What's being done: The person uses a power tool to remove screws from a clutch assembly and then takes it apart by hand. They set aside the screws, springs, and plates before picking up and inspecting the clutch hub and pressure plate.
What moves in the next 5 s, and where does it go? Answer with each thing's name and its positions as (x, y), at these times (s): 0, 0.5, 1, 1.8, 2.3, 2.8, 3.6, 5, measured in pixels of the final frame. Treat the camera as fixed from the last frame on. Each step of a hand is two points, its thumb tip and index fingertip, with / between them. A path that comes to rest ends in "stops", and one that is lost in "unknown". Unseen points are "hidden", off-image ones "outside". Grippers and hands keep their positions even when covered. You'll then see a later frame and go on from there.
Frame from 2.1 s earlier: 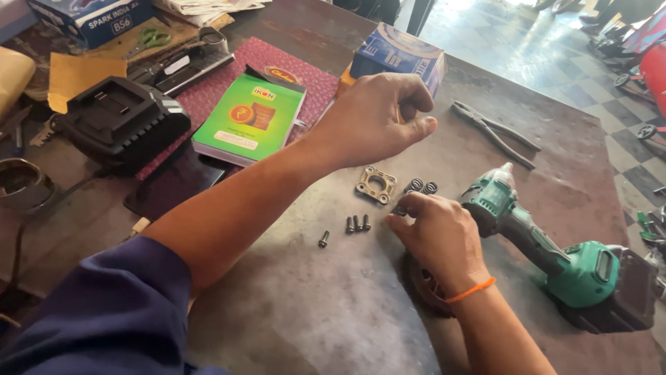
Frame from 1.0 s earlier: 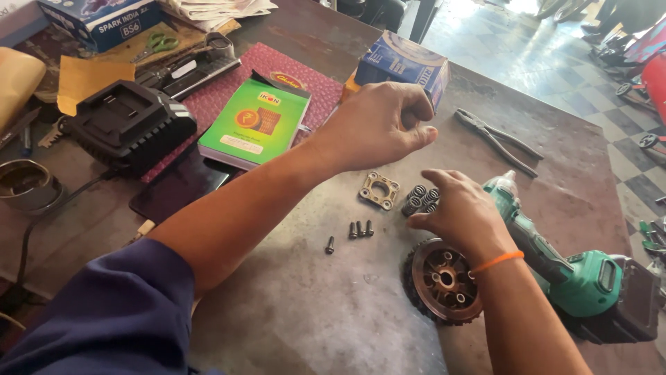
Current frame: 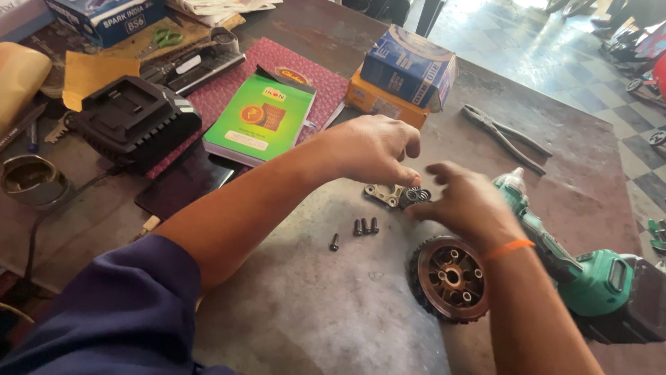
clutch hub with splined center: (453, 276) (473, 285) (480, 285) (479, 285) (484, 284) (569, 280) (574, 323) (568, 340)
left hand: (416, 181)/(408, 153) (418, 282)/(440, 231) (408, 291)/(429, 240) (408, 289)/(429, 241) stops
right hand: (411, 216)/(432, 172) (470, 314)/(483, 264) (426, 310)/(483, 241) (437, 317)/(483, 239) (439, 309)/(485, 240) (528, 302)/(550, 238) (600, 334)/(546, 294) (589, 363)/(572, 362)

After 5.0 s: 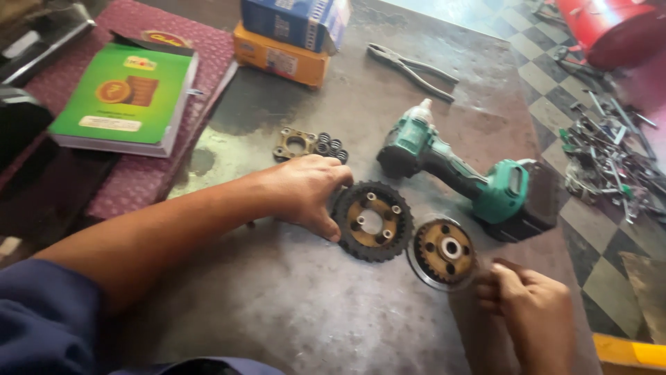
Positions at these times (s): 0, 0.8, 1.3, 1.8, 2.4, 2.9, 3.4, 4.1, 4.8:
black tabbed friction plate: (373, 221) (370, 223) (384, 217) (451, 198) (533, 282) (511, 296) stops
steel clutch plate with inner teeth: hidden hidden (373, 228) (373, 228) (373, 228) (373, 228) (366, 221) (367, 222) (460, 198)
left hand: (333, 239)/(348, 187) (333, 241)/(350, 185) (346, 231)/(358, 168) (359, 187)/(355, 166) (350, 192)/(349, 175) (340, 197)/(345, 186) (329, 195)/(341, 195) (329, 199)/(343, 197) (339, 195)/(345, 187)
right hand: (500, 267)/(489, 271) (361, 271)/(398, 176) (381, 265)/(424, 178) (526, 207)/(410, 192) (512, 324)/(573, 272) (477, 306)/(540, 260) (341, 257)/(387, 167) (340, 255)/(386, 169) (541, 190)/(429, 160)

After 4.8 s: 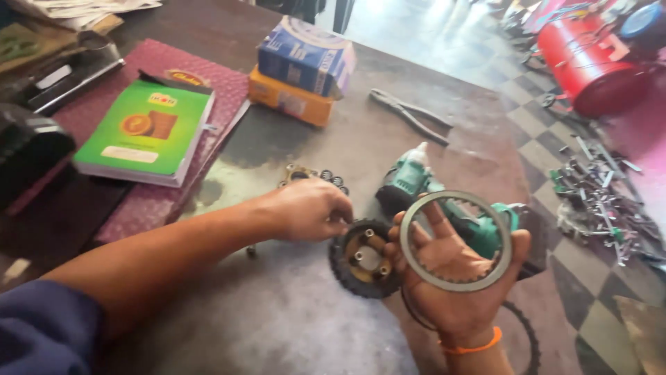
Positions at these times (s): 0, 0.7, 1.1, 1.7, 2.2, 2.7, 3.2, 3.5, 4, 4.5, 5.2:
steel clutch plate with inner teeth: (456, 241) (570, 313) (530, 334) (503, 334) (503, 334) (503, 334) hidden hidden hidden hidden hidden
black tabbed friction plate: (366, 258) (366, 258) (366, 258) (366, 258) (366, 258) (365, 258) (453, 249) (561, 325) (529, 335) (513, 333) (513, 333)
right hand: (531, 234)/(426, 201) (658, 365)/(573, 254) (521, 358)/(578, 326) (455, 337)/(520, 277) (337, 291)/(392, 211) (338, 286)/(392, 209) (467, 251)/(457, 217) (599, 315)/(515, 288) (589, 341)/(560, 326) (390, 304)/(438, 238) (340, 282)/(392, 210)

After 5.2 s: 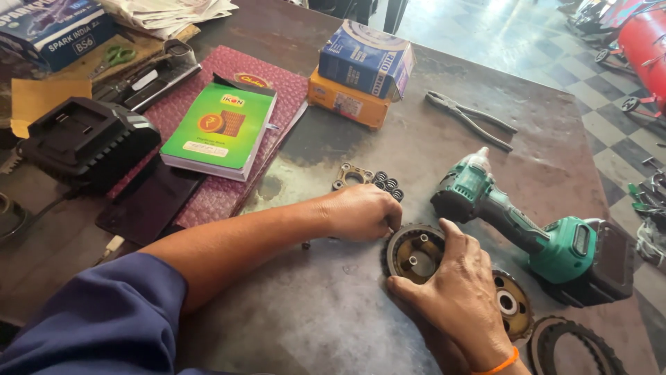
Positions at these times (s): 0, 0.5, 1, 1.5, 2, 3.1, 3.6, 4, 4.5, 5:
steel clutch plate with inner teeth: (419, 257) (491, 258) (561, 303) (589, 353) (580, 354) hidden hidden hidden hidden hidden
black tabbed friction plate: hidden (421, 261) (421, 261) (421, 261) (421, 261) (564, 276) (643, 348) hidden hidden hidden
right hand: (392, 283)/(449, 215) (523, 259)/(476, 227) (652, 324)/(516, 265) (558, 364)/(630, 337) (415, 305)/(470, 232) (637, 294)/(511, 238) outside/(616, 314) (540, 263)/(565, 247) (551, 301)/(577, 272) (378, 287)/(439, 215)

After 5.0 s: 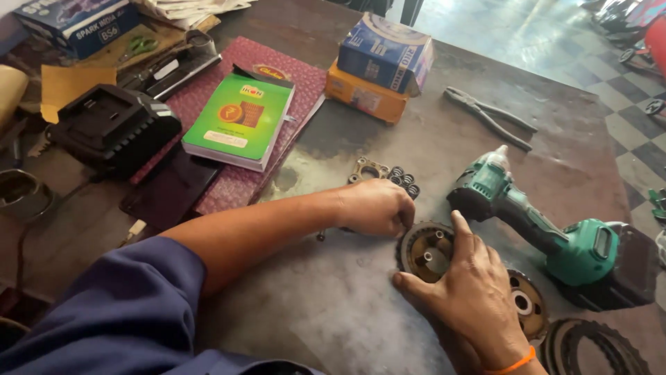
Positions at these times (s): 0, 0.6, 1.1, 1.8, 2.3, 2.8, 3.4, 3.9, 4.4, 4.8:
black tabbed friction plate: hidden hidden hidden hidden (438, 254) (438, 254) (448, 252) (475, 249) (637, 371) (609, 365)
left hand: (395, 228)/(406, 227) (394, 239)/(405, 227) (395, 237)/(405, 228) (397, 237)/(406, 230) (393, 235)/(401, 230) (390, 229)/(398, 224) (402, 228)/(409, 223) (422, 230)/(427, 213) (422, 204)/(427, 189) (424, 212)/(427, 198)
right hand: (399, 279)/(463, 210) (403, 288)/(459, 211) (403, 290)/(465, 207) (406, 282)/(472, 206) (567, 293)/(660, 239) (522, 292)/(610, 236) (412, 286)/(474, 207) (435, 285)/(522, 216) (595, 354)/(654, 317) (561, 367)/(662, 334)

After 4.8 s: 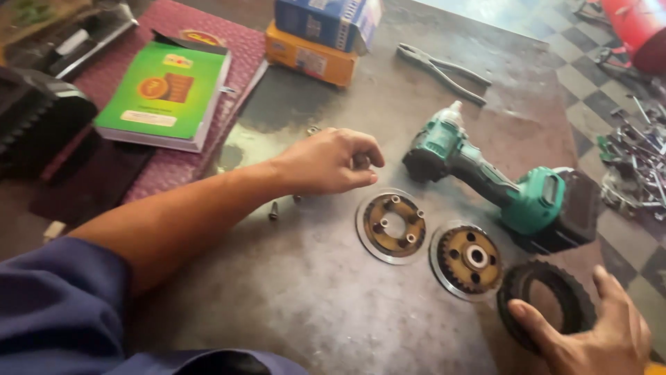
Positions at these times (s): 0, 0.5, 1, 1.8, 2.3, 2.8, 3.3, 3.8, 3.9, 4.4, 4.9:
clutch hub with splined center: (467, 260) (467, 260) (467, 260) (467, 260) (467, 260) (467, 260) (465, 258) (471, 256) (466, 255) (466, 246) (474, 204)
pressure plate with four posts: (393, 226) (388, 228) (392, 221) (397, 227) (397, 225) (389, 220) (383, 216) stops
black tabbed friction plate: (547, 305) (526, 279) stops
left hand: (373, 178)/(376, 163) (365, 184)/(371, 172) (364, 189)/(367, 180) (360, 199)/(364, 198) (362, 195)/(369, 194) (365, 163)/(411, 200) (356, 159)/(407, 194) (362, 157)/(411, 195) (359, 155)/(411, 194) (354, 152)/(408, 195) (364, 158)/(410, 190)
right hand: (510, 311)/(595, 269) (381, 260)/(409, 182) (391, 251)/(412, 205) (397, 259)/(419, 211) (398, 255)/(417, 208) (393, 257)/(423, 198) (489, 250)/(499, 231) (469, 277)/(488, 220) (466, 278)/(483, 225) (455, 286)/(476, 214) (454, 247)/(489, 179)

